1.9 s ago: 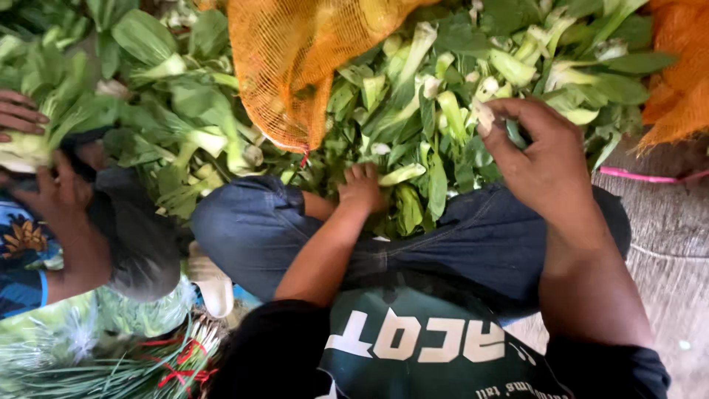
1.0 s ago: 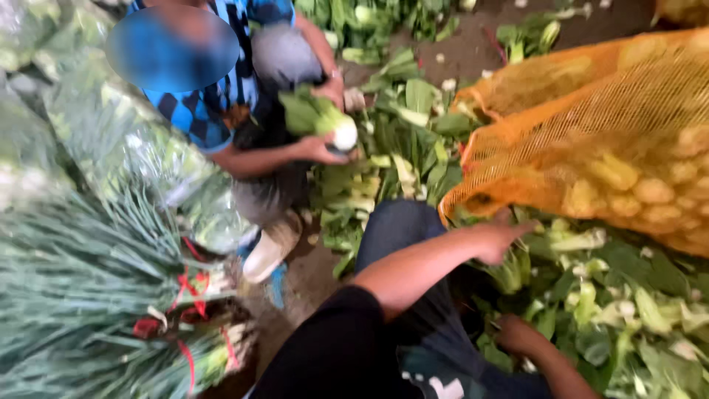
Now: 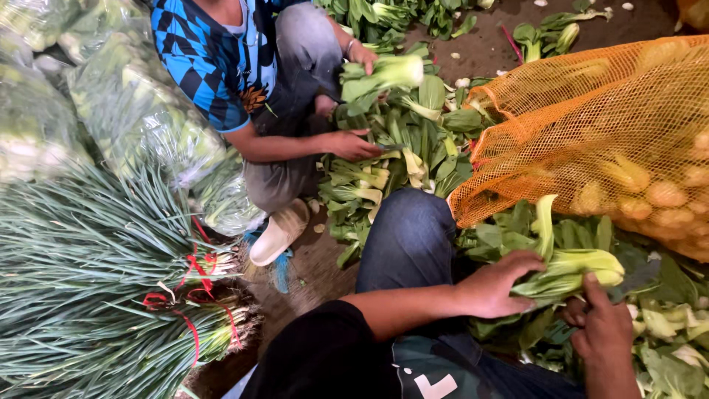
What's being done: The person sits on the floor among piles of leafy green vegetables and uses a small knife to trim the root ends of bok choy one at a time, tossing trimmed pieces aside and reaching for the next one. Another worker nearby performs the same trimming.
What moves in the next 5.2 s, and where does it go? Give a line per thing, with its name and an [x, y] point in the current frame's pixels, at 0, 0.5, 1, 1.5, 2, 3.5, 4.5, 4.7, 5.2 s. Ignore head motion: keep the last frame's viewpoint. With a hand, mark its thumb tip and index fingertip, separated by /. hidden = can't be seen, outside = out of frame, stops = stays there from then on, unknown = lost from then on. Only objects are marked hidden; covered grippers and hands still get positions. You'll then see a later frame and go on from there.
small knife with green handle: hidden hidden [579, 319] [536, 312] [602, 319] [672, 337] [643, 287] [638, 278] [630, 343]
pale green bok choy: [574, 273] [564, 283] [540, 285] [540, 298] [542, 302] [515, 319] hidden hidden hidden
left hand: [533, 307]/[541, 267] [534, 295]/[545, 244] [525, 307]/[539, 265] [522, 317]/[538, 281] [527, 320]/[542, 281] [535, 313]/[543, 318] [494, 243]/[498, 235] [512, 264]/[518, 247] [562, 342]/[587, 305]
right hand: [592, 276]/[592, 277] [559, 306]/[582, 266] [564, 324]/[583, 285] [557, 337]/[567, 296] [598, 345]/[605, 328] [647, 344]/[702, 347] [589, 284]/[609, 273] [609, 277]/[630, 281] [607, 335]/[599, 335]

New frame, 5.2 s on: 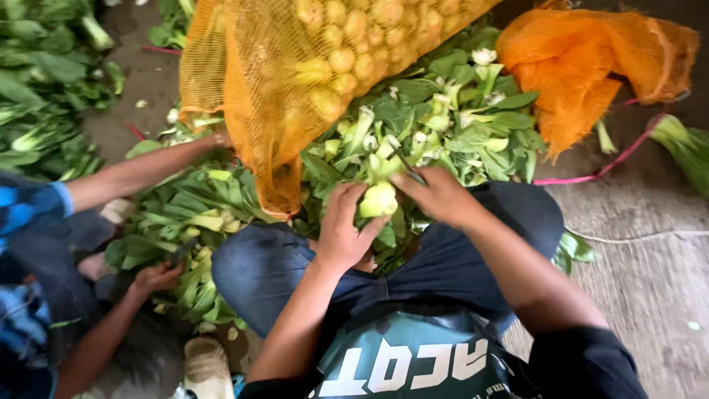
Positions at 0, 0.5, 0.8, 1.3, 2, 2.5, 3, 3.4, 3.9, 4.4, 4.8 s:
small knife with green handle: [410, 168] [391, 232] [392, 235] hidden hidden [429, 155] [431, 172] [448, 163] [439, 173] [418, 182] [406, 180]
small bok choy: [379, 199] [379, 225] [380, 227] [373, 224] [400, 203] hidden hidden hidden hidden hidden hidden
loose bok choy leaf: hidden hidden hidden hidden hidden hidden [372, 180] [403, 138] [427, 127] stops
left hand: [386, 217]/[365, 184] [387, 238]/[368, 212] [389, 240]/[369, 219] [380, 218]/[357, 194] [369, 182]/[389, 175] [224, 130]/[205, 101] [338, 186]/[336, 179] [381, 174]/[374, 151] [405, 200]/[392, 185] [323, 198]/[297, 200] [311, 186]/[295, 180]
right hand: [396, 182]/[399, 182] [412, 239]/[402, 211] [414, 232]/[403, 210] [389, 236]/[381, 189] [403, 185]/[403, 171] [407, 165]/[409, 152] [414, 176]/[416, 161] [428, 166]/[430, 151] [418, 174]/[418, 159] [402, 186]/[401, 168] [393, 186]/[390, 167]

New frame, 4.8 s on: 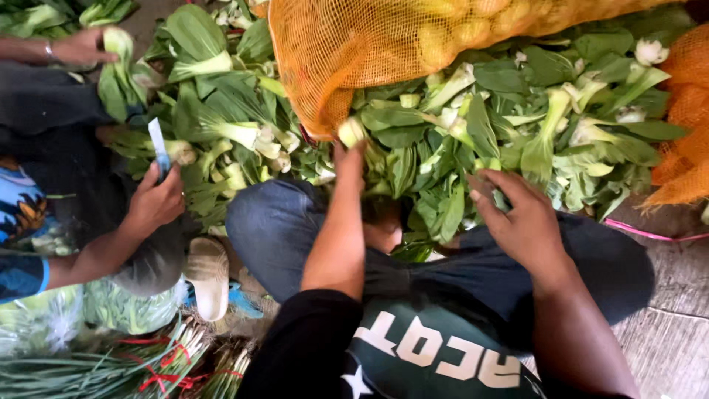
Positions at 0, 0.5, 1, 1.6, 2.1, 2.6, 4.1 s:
small knife with green handle: [495, 195] [515, 184] outside [530, 260] hidden hidden [480, 97]
slender leafy bok choy: [357, 142] [381, 156] [384, 123] [398, 106] hidden hidden hidden
orange mesh sack of bok choy: [399, 39] [399, 39] [399, 39] [399, 39] [399, 39] [399, 39] outside
left hand: [368, 135]/[352, 119] [365, 141]/[372, 125] [394, 102]/[413, 97] [392, 92]/[404, 86] [473, 100]/[457, 83] [444, 84]/[433, 74] [432, 157]/[456, 115]
right hand: [476, 195]/[483, 172] [497, 189]/[507, 167] outside [522, 255]/[520, 252] [562, 241]/[576, 242] [612, 269]/[630, 259] [456, 113]/[468, 93]

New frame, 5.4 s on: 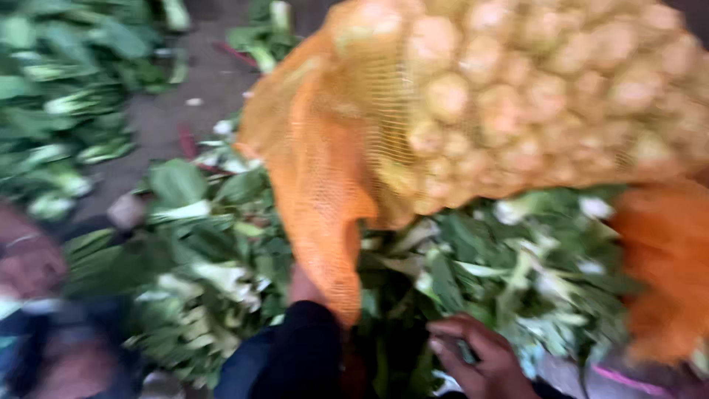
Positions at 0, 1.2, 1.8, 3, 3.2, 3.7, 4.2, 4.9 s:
small knife with green handle: [465, 349] [561, 270] [534, 278] [423, 328] [424, 342] [432, 353] [553, 324] [449, 312]
orange mesh sack of bok choy: [476, 111] [451, 107] [473, 94] [483, 205] outside stops
bunch of bok choy: hidden hidden hidden [166, 303] [96, 365] outside [372, 330] [387, 305]
left hand: [349, 145]/[344, 127] [370, 151]/[365, 139] [370, 151]/[366, 143] [120, 310]/[87, 296] outside outside [322, 346]/[319, 324] [379, 348]/[369, 305]
right hand: [439, 344]/[439, 328] [525, 274]/[524, 269] [510, 278]/[509, 271] [402, 335]/[406, 313] [409, 360]/[412, 336] [422, 371]/[429, 348] [525, 331]/[523, 317] [424, 334]/[453, 298]

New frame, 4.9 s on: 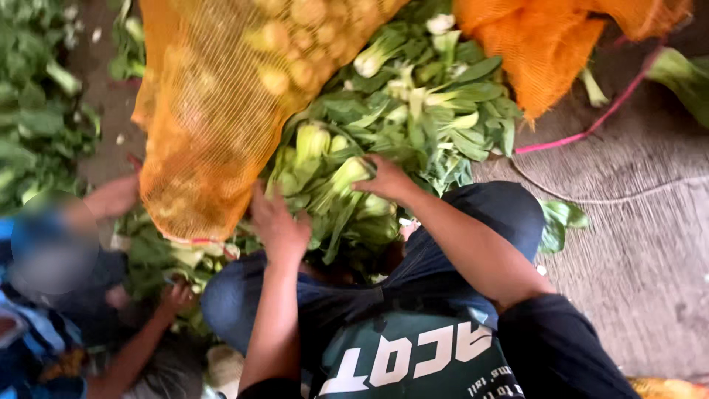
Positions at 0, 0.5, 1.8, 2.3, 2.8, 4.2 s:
small knife with green handle: [366, 164] [432, 193] hidden hidden hidden [379, 226]
bunch of bok choy: [316, 183] [307, 169] stops
round-based bok choy: [346, 183] [357, 176] [317, 209] [328, 204] [331, 207] [369, 209]
left hand: [311, 207]/[280, 177] [371, 201]/[343, 152] [335, 231]/[309, 190] [345, 229]/[318, 186] [351, 229]/[322, 185] [380, 239]/[360, 186]
right hand: [352, 188]/[368, 155] [423, 198]/[423, 175] [468, 162]/[477, 161] [407, 75]/[414, 70] [442, 105]/[453, 107] [421, 228]/[410, 204]

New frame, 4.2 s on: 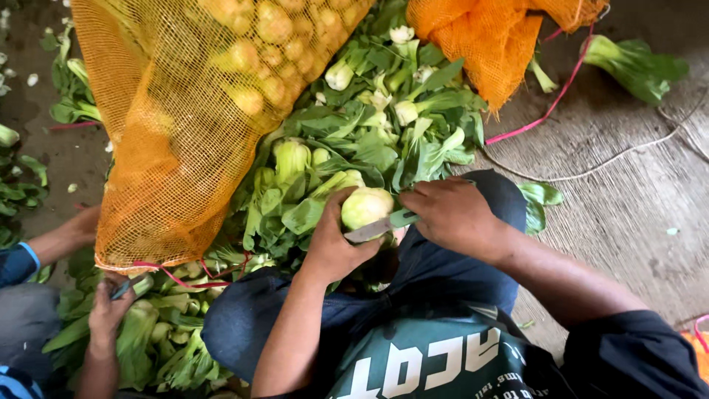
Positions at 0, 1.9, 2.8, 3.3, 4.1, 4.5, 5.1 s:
small knife with green handle: [379, 226] [434, 147] [429, 160] [389, 239] [363, 247] [364, 251] [385, 204]
large white-based bok choy: [364, 211] [364, 211] [358, 208] [344, 239] [346, 234] [346, 234] [334, 239]
left hand: [381, 239]/[354, 191] outside [355, 220]/[346, 202] [329, 257]/[330, 209] [359, 239]/[319, 236] [359, 241]/[316, 242] [362, 240]/[307, 234]
right hand: [419, 221]/[406, 200] [402, 161]/[400, 150] [407, 171]/[402, 163] [403, 243]/[389, 215] [392, 246]/[381, 225] [393, 251]/[384, 233] [393, 222]/[392, 202]

